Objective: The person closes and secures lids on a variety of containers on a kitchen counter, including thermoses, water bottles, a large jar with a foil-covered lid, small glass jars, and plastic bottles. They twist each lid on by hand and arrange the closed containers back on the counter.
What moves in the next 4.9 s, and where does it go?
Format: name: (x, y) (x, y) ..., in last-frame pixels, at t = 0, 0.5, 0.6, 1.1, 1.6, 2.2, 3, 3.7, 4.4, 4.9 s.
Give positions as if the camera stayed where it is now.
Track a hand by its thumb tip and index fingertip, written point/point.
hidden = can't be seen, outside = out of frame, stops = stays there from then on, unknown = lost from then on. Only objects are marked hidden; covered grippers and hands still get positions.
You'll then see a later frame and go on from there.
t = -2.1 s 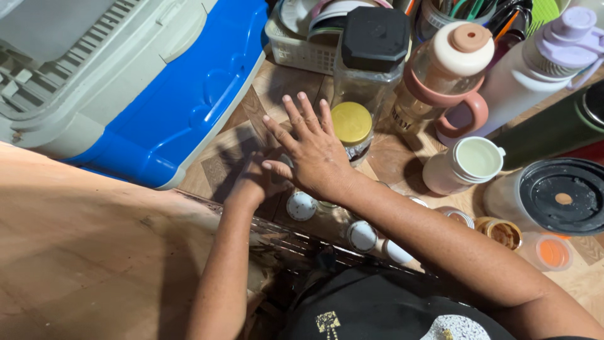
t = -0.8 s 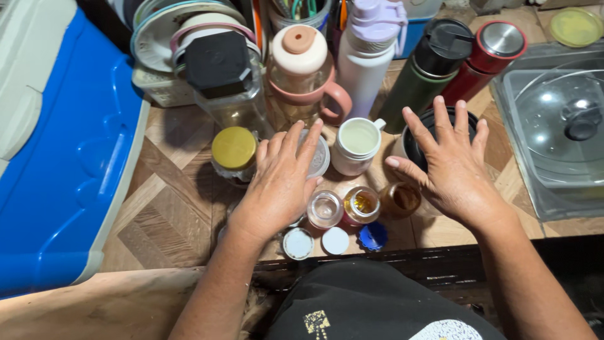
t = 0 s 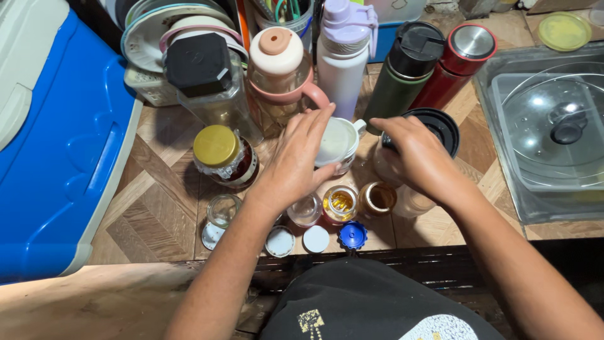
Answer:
translucent round mug lid: (330, 141) (347, 136) (346, 137) (345, 141) (340, 147) stops
white printed mug: (341, 152) (345, 155) (344, 154) (342, 158) stops
left hand: (337, 169)/(329, 104) (344, 164)/(349, 106) (345, 163)/(348, 105) (344, 170)/(347, 114) (350, 175)/(335, 125) (352, 168)/(325, 127) (350, 163)/(320, 126) (348, 168)/(328, 135) (356, 164)/(327, 134) (344, 181)/(344, 134)
right hand: (387, 157)/(375, 121) (369, 131)/(357, 124) (365, 132)/(357, 124) (365, 136)/(359, 132) (360, 156)/(361, 151) stops

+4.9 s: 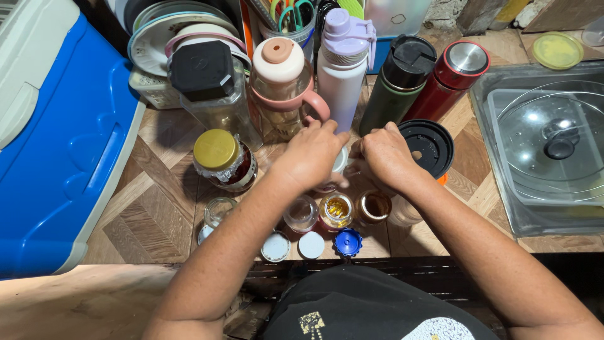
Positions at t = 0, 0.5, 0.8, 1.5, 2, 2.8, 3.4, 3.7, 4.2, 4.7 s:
translucent round mug lid: (340, 158) (337, 159) (336, 156) (299, 152) (286, 148) (282, 148) (272, 148) stops
white printed mug: (339, 170) (338, 171) (337, 169) (302, 166) (291, 164) (288, 161) (273, 159) stops
left hand: (340, 188)/(341, 141) (327, 182)/(346, 138) (326, 186)/(334, 136) (287, 177)/(296, 132) (275, 175)/(278, 127) (292, 184)/(281, 113) (336, 194)/(311, 132) (358, 207)/(333, 134) (427, 226)/(413, 142) (447, 218)/(429, 152)
right hand: (355, 167)/(355, 160) (357, 165)/(354, 159) (357, 164)/(346, 154) (319, 156)/(311, 149) (310, 148)/(311, 147) (306, 164)/(299, 128) (360, 178)/(365, 127) (389, 184)/(398, 131) (466, 182)/(490, 131) (462, 157)/(477, 145)

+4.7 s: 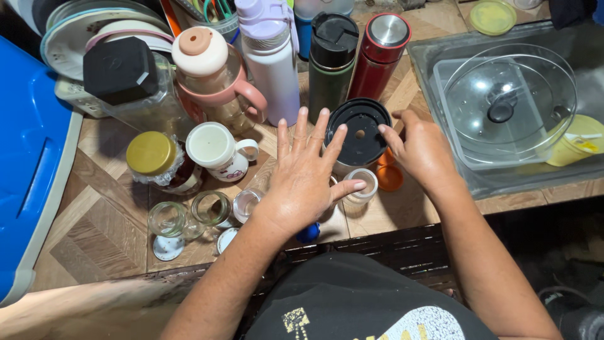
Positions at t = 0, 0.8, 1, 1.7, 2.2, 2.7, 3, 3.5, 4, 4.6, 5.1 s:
round black lid with center hole: (360, 132) (393, 119) (392, 119) (344, 118) (303, 128) (291, 136) (288, 137) (281, 138) (278, 142) (281, 131) (280, 131)
translucent plastic tumbler: (345, 164) (352, 145) (353, 146) (309, 146) (286, 152) (286, 163) (287, 166) (285, 166) (278, 157) hidden hidden
left hand: (363, 188)/(341, 125) (346, 143)/(326, 110) (338, 136)/(334, 118) (288, 147)/(288, 131) (265, 152)/(255, 124) (258, 139)/(255, 135) (255, 141)/(253, 135) (271, 161)/(253, 129) (273, 167)/(253, 120) (275, 160)/(252, 108) (276, 157)/(257, 104)
right hand: (383, 129)/(398, 116) (430, 108)/(429, 101) (429, 108)/(430, 101) (378, 104)/(378, 95) (330, 112)/(331, 106) (317, 122)/(315, 110) (311, 123)/(311, 112) (280, 154)/(288, 99) (279, 171)/(263, 125) (278, 168)/(262, 116) (278, 165)/(263, 111)

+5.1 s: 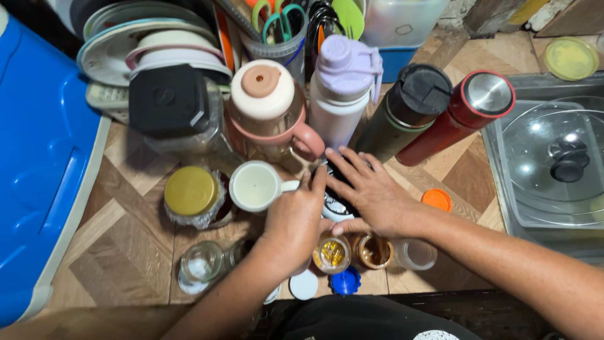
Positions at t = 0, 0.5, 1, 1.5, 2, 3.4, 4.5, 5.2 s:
round black lid with center hole: (338, 192) (335, 201) (355, 198) (352, 202) (348, 200) (335, 198) (340, 195) (340, 195)
left hand: (332, 224)/(320, 163) (330, 238)/(309, 167) (348, 248)/(324, 173) (370, 246)/(317, 172) (369, 246)/(319, 176) (312, 232)/(315, 196) (330, 236)/(305, 181) (366, 260)/(345, 196)
right hand: (334, 236)/(323, 170) (352, 246)/(317, 174) (366, 255)/(346, 170) (347, 264)/(329, 179) (327, 249)/(338, 177) (323, 238)/(334, 170) (382, 242)/(391, 179) (431, 246)/(447, 184)

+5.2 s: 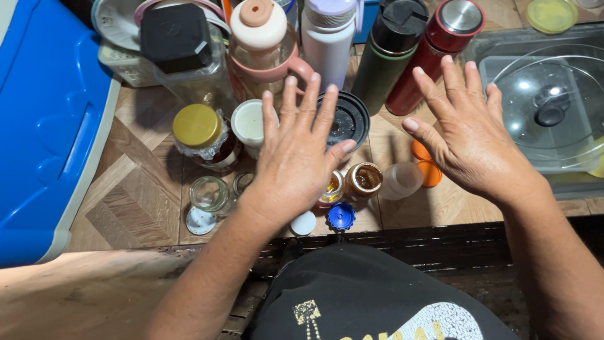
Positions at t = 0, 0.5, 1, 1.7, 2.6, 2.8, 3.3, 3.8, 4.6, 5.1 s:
white speckled jar lid: (200, 220) (200, 220) (200, 220) (200, 220) (200, 220) (194, 212) (153, 188) (168, 193) (213, 201) (225, 176)
left hand: (352, 145)/(330, 86) (416, 163)/(404, 103) (441, 167)/(432, 113) (372, 162)/(341, 110) (172, 206)/(121, 167) (203, 227)/(170, 185) (172, 203)/(122, 170) (181, 207)/(138, 162) (217, 228)/(181, 166) (224, 215)/(202, 169)
right hand: (408, 125)/(421, 70) (454, 136)/(469, 89) (464, 148)/(479, 108) (386, 150)/(378, 106) (237, 178)/(214, 130) (231, 175)/(208, 128) (231, 166)/(214, 129) (258, 204)/(248, 184) (219, 225)/(218, 203) (225, 200)/(219, 165)

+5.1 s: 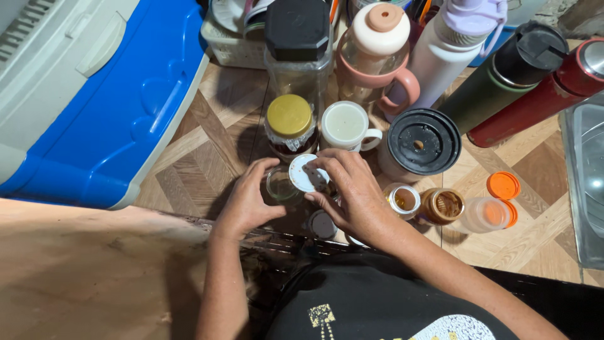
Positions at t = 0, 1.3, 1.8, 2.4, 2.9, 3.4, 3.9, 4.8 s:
white speckled jar lid: (308, 173) (421, 105) (449, 113) (452, 110) (461, 101) (464, 125) (457, 105) (461, 113)
small clear glass jar: (280, 185) (381, 116) (402, 124) (410, 120) (424, 125) (424, 137) (421, 131) (421, 130)
left hand: (287, 209)/(278, 159) (387, 144)/(393, 82) (410, 150)/(421, 89) (416, 148)/(435, 82) (436, 143)/(442, 80) (437, 165)/(447, 101) (434, 146)/(439, 85) (440, 149)/(434, 76)
right hand: (308, 198)/(314, 162) (414, 143)/(416, 69) (428, 145)/(431, 82) (423, 127)/(448, 84) (434, 99)/(460, 76) (445, 132)/(449, 93) (434, 106)/(459, 91) (436, 105)/(448, 84)

